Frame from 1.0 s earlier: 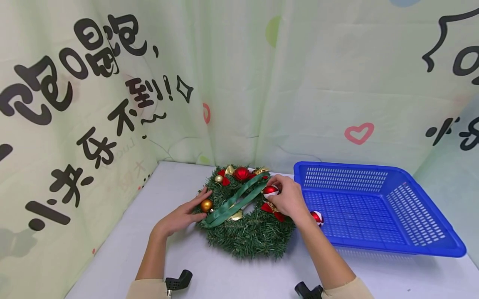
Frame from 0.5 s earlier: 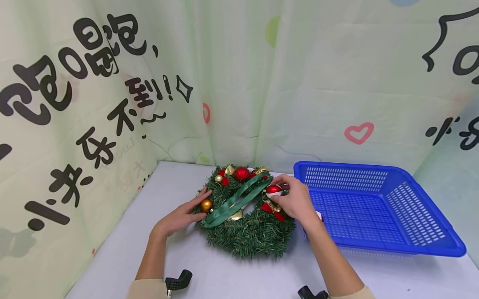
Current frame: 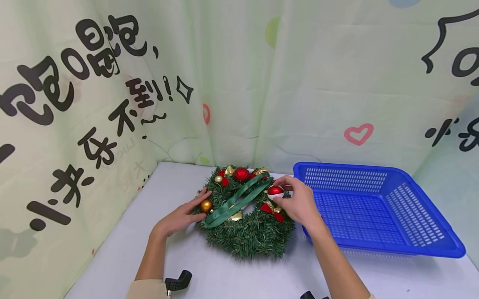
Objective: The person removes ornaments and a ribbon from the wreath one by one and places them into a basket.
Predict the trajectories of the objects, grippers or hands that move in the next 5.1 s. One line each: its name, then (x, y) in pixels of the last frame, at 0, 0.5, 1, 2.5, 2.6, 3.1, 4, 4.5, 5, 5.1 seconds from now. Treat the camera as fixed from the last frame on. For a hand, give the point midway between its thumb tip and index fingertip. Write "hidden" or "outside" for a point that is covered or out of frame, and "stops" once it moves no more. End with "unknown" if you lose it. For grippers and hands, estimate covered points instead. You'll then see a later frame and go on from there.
red and white ball ornament: (275, 193) (279, 195) (287, 196) (307, 199) (307, 199) (315, 197) (324, 197) (328, 198) (329, 205) (329, 207)
right hand: (279, 191) (283, 193) (291, 195) (311, 196) (311, 196) (320, 194) (328, 193) (332, 194) (333, 203) (332, 205)

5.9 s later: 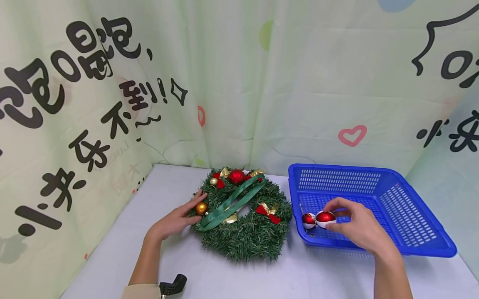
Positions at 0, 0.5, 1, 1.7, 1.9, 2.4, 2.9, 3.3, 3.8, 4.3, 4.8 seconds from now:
red and white ball ornament: (326, 219) (325, 223) (324, 225) (324, 226) (324, 226) (323, 226) (322, 226) (318, 230) (322, 234) stops

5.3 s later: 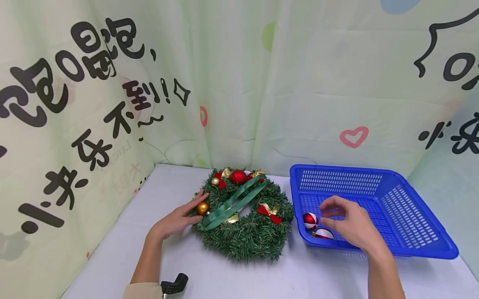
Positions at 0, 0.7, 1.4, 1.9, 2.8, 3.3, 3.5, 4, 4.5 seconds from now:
right hand: (324, 213) (302, 205) (263, 205) (247, 203) (226, 203) (217, 204) (216, 205) (212, 206) (211, 206)

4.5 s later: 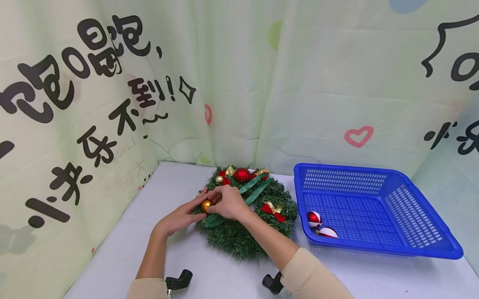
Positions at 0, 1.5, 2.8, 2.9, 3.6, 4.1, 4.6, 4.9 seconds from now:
gold ball ornament: (207, 205) (210, 197) (222, 190) (224, 189) (241, 189) (257, 187) (273, 187) (282, 186)
right hand: (215, 204) (219, 197) (231, 190) (234, 189) (250, 189) (265, 188) (280, 189) (289, 188)

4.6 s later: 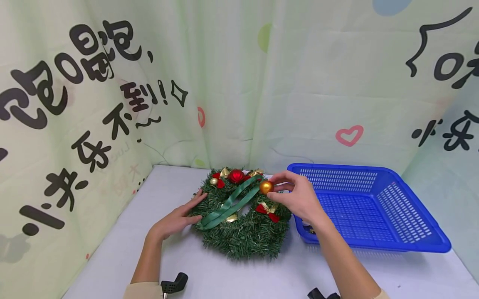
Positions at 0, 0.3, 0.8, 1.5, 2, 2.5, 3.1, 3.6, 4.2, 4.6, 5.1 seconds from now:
gold ball ornament: (266, 187) (275, 186) (289, 187) (310, 192) (320, 195) (325, 199) (326, 207) (324, 216) (324, 219) stops
right hand: (274, 189) (283, 188) (296, 188) (316, 190) (326, 194) (330, 198) (332, 207) (330, 214) stops

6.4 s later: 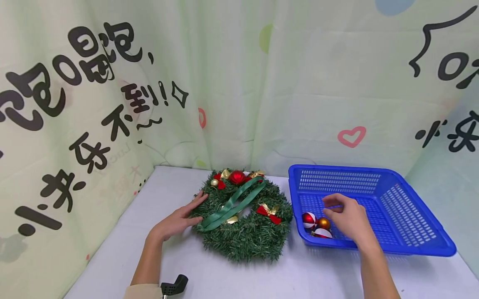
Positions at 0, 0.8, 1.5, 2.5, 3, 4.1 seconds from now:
right hand: (327, 204) (311, 186) (286, 170) (258, 163) (252, 165) (245, 170)

